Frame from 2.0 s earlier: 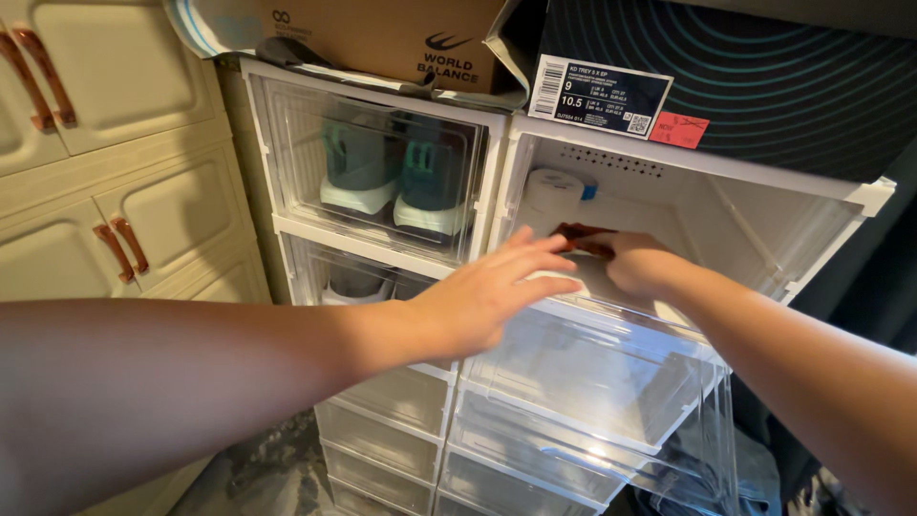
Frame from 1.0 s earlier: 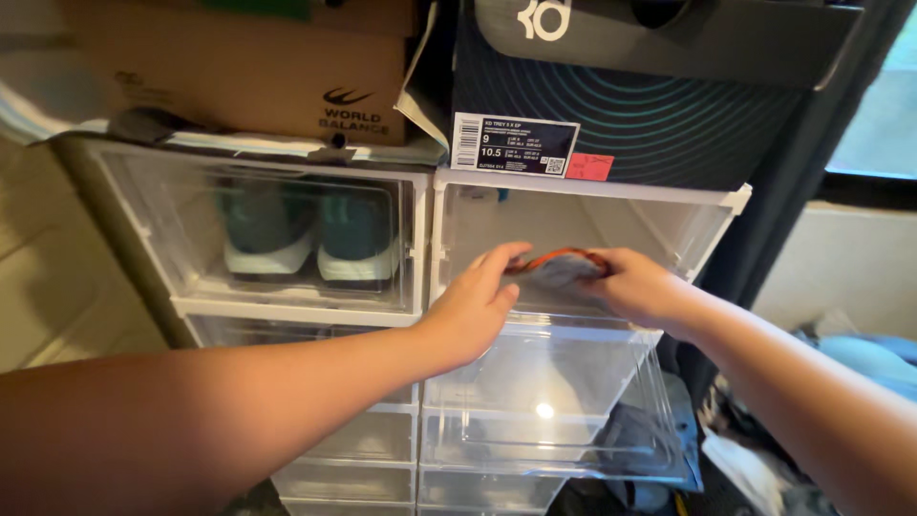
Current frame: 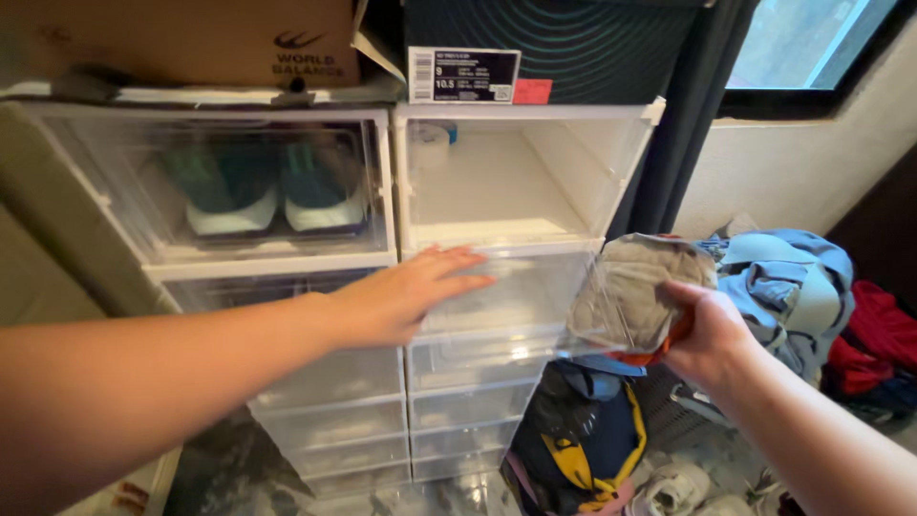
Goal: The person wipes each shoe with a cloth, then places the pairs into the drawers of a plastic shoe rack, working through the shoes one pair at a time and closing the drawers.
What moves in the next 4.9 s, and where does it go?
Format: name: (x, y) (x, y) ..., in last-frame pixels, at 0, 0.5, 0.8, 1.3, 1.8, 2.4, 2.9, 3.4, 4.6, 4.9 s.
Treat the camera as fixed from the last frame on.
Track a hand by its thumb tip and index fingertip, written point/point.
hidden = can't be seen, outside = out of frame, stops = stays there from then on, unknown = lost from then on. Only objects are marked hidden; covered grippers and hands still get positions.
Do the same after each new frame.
gray-brown cloth with orange trim: (638, 297) (624, 232) (549, 184) (554, 210) (518, 197) (674, 296) (656, 411) (622, 431) outside outside
clear plastic shoe drawer door: (530, 301) (531, 209) (517, 178) (523, 186) (537, 181) (532, 264) (507, 301) (502, 295) stops
left hand: (420, 316)/(491, 279) (439, 192)/(437, 171) (446, 148)/(444, 123) (464, 150)/(469, 129) (468, 163)/(475, 137) (470, 287)/(488, 271) (487, 347)/(527, 340) (620, 405)/(611, 370) (728, 481)/(737, 479) (778, 493)/(778, 492)
right hand: (668, 281)/(637, 276) (659, 202)/(624, 191) (560, 147)/(543, 138) (579, 170)/(563, 174) (517, 176)/(518, 167) (718, 260)/(689, 260) (706, 396)/(695, 392) (680, 404)/(664, 399) outside outside

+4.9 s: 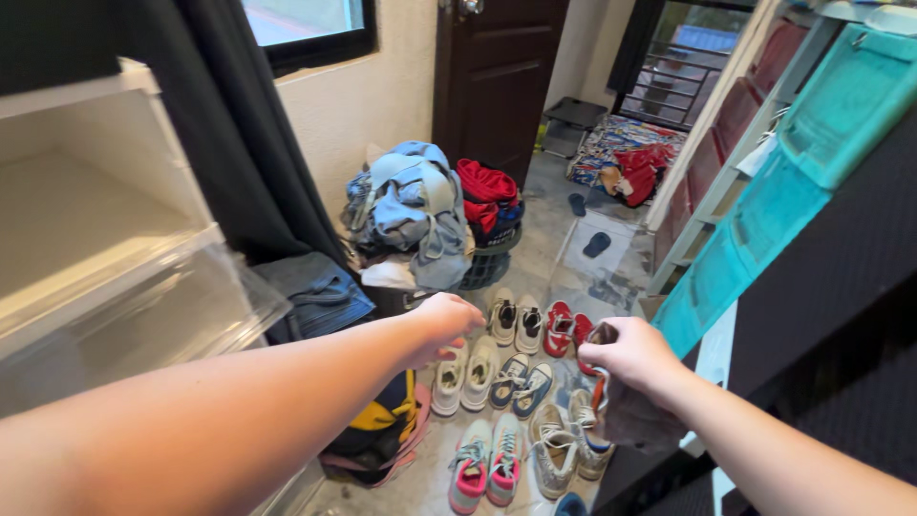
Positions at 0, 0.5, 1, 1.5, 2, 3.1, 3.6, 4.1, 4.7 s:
gray-brown cloth with orange trim: (633, 409) (631, 373) (626, 354) (636, 336) (636, 341) (568, 374) (560, 371) (557, 378) (552, 385)
left hand: (479, 321)/(481, 320) (505, 292)/(500, 290) (515, 272)/(513, 272) (521, 256)/(518, 257) (523, 272)/(519, 273) (515, 322)/(512, 323) (509, 327)/(506, 323) (511, 338)/(512, 321) (517, 331)/(512, 322)
right hand: (583, 352)/(589, 352) (580, 321)/(585, 311) (585, 304)/(594, 301) (597, 290)/(606, 287) (597, 299)/(607, 294) (548, 346)/(559, 331) (541, 345)/(555, 323) (535, 351)/(549, 331) (539, 354)/(549, 344)

